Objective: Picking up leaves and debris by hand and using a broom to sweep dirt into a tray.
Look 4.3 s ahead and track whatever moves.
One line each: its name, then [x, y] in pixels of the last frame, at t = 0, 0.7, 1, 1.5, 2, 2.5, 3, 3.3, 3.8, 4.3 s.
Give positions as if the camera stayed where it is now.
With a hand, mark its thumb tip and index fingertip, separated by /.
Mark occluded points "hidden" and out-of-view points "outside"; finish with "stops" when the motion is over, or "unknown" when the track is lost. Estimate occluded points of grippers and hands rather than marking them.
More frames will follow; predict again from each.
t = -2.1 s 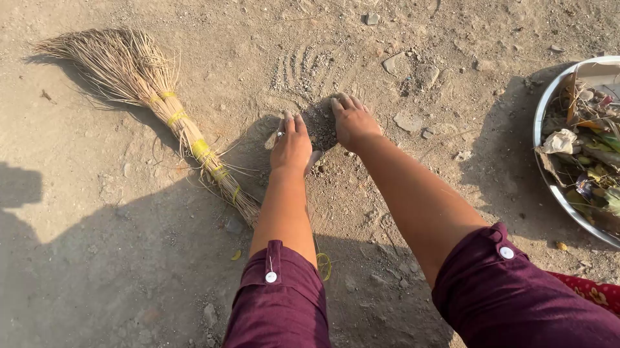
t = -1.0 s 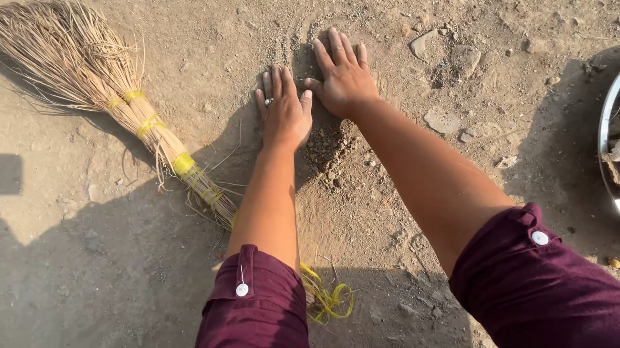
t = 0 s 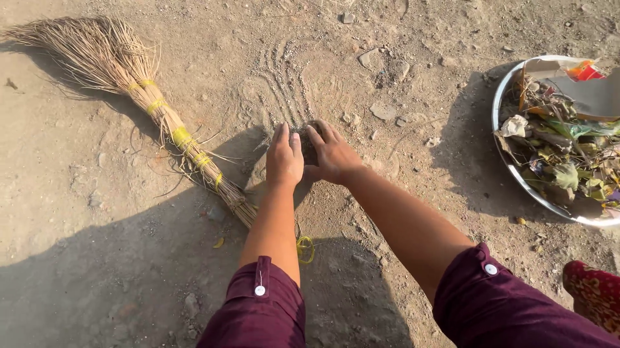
small pile of dirt and grit: [307, 147] [306, 148] [314, 146] [400, 112] [485, 96] hidden hidden hidden hidden hidden
left hand: [295, 134]/[284, 123] [299, 134]/[285, 118] [301, 128]/[291, 117] [390, 85]/[408, 101] [480, 62]/[491, 80] [501, 62]/[495, 71] [406, 99]/[380, 81] [335, 143]/[317, 119] [329, 145]/[304, 128] [298, 128]/[278, 115]
right hand: [307, 169]/[310, 125] [303, 144]/[308, 142] [309, 140]/[315, 139] [404, 106]/[411, 108] [508, 89]/[516, 91] [542, 78]/[547, 82] [419, 114]/[433, 77] [349, 164]/[366, 122] [333, 158]/[354, 118] [305, 142]/[324, 100]

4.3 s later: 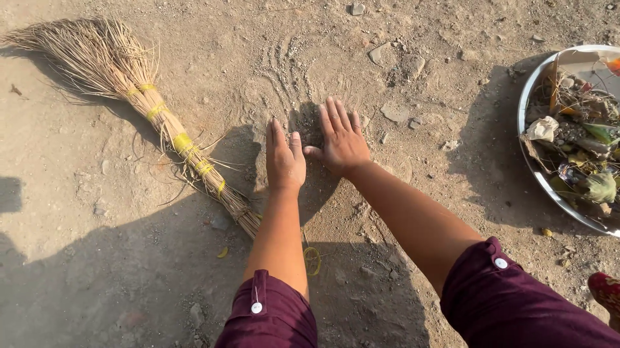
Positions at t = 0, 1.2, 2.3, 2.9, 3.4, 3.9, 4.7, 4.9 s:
left hand: [296, 134]/[274, 119] [318, 142]/[308, 132] [400, 93]/[421, 102] [489, 86]/[488, 95] [433, 77]/[427, 105] [310, 125]/[292, 121] [300, 138]/[273, 118] [300, 141]/[275, 124]
right hand: [303, 150]/[324, 103] [316, 148]/[320, 140] [425, 106]/[423, 122] [562, 100]/[571, 104] [479, 99]/[481, 94] [348, 156]/[383, 115] [303, 158]/[293, 130] [301, 177]/[290, 148]

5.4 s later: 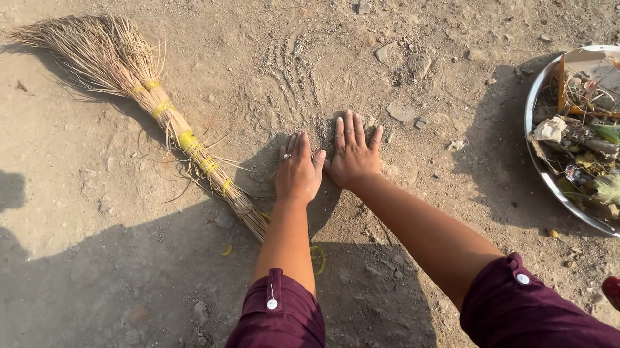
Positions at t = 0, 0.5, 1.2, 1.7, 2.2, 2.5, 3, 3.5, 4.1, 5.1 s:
round metal tray of leaves and litter: [585, 140] [585, 140] [585, 140] [585, 140] [585, 140] [585, 140] [585, 140] [586, 146] [563, 132] [316, 52]
left hand: [322, 152]/[303, 130] [321, 149]/[300, 124] [340, 120]/[336, 127] [383, 94]/[408, 104] [479, 92]/[497, 100] [496, 89]/[498, 95] [513, 89]/[496, 96] [492, 86]/[483, 95] [423, 83]/[418, 94] [167, 60]/[192, 70]
right hand: [323, 154]/[341, 117] [307, 139]/[300, 108] [341, 132]/[342, 130] [425, 109]/[415, 104] [532, 104]/[530, 97] [561, 110]/[571, 91] [608, 95]/outside outside outside [441, 32]/[422, 51]

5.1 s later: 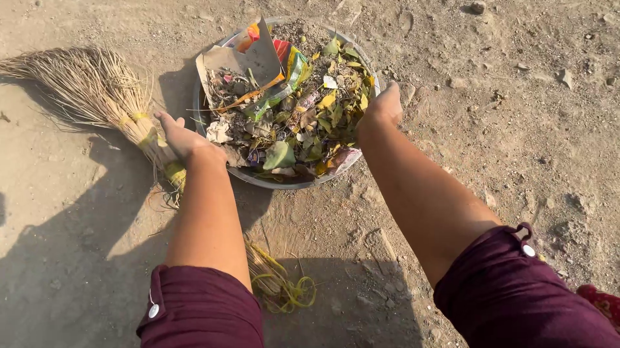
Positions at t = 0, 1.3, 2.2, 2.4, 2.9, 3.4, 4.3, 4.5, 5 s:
straw broom with yellow ties: [172, 172] [162, 165] [177, 171] [171, 175] [245, 106] [442, 96] [604, 264] [607, 241] [585, 235]
left hand: [158, 111]/[181, 117] [206, 179]/[172, 169] [214, 185]/[199, 189] [212, 185]/[194, 189] [266, 137]/[241, 132] [394, 145]/[369, 146] [515, 225]/[515, 221] [502, 208]/[503, 208] [482, 210]/[487, 194]
right hand: [396, 82]/[384, 96] [309, 93]/[322, 71] [325, 121]/[295, 95] [307, 116]/[281, 99] [235, 117]/[248, 108] [385, 95]/[391, 95] [541, 221]/[533, 226] [538, 203]/[533, 207] [501, 178]/[500, 180]

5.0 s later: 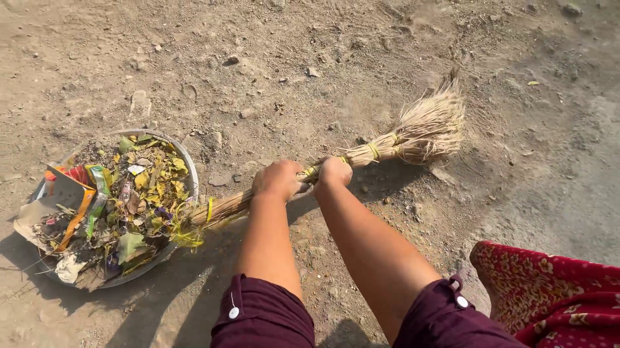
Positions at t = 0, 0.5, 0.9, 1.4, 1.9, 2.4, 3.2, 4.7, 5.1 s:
straw broom with yellow ties: [344, 161] [292, 167] [265, 154] [232, 198] [223, 190] [219, 175] [260, 164] [235, 169] [241, 168]
left hand: [302, 185]/[301, 171] [251, 200]/[245, 185] [238, 192]/[225, 177] [177, 199]/[188, 187] [158, 193]/[164, 191] [193, 203]/[185, 179] [223, 190]/[222, 179] [216, 206]/[211, 190] [218, 200]/[214, 184]
right hand: [313, 152]/[315, 153] [265, 153]/[268, 156] [248, 150]/[249, 154] [214, 191]/[215, 192] [208, 189]/[206, 190] [206, 177]/[203, 179] [248, 159]/[247, 164] [228, 169]/[226, 176] [234, 169]/[231, 174]

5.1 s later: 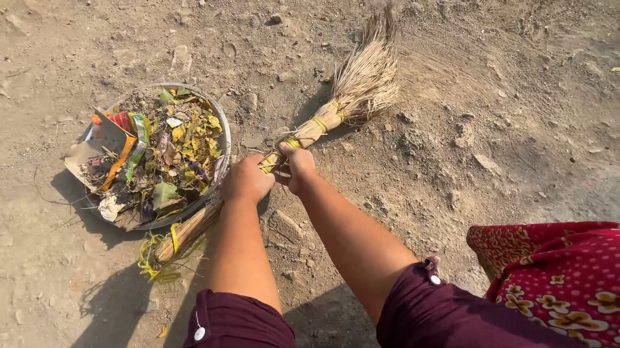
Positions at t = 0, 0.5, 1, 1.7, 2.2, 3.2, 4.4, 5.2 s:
straw broom with yellow ties: [292, 145] [282, 125] [305, 87] [295, 115] [306, 109] [351, 117] [351, 154] [348, 176]
left hand: [267, 176]/[263, 158] [265, 155]/[262, 157] [281, 137]/[271, 120] [270, 87]/[266, 102] [310, 94]/[301, 114] [324, 115]/[327, 116] [350, 163]/[347, 160] [260, 238]/[211, 260]
right hand: [283, 144]/[279, 149] [264, 126]/[270, 130] [294, 103]/[306, 92] [292, 129]/[296, 136] [312, 125]/[321, 111] [367, 125]/[365, 117] [369, 169]/[350, 151] [333, 198]/[359, 179]

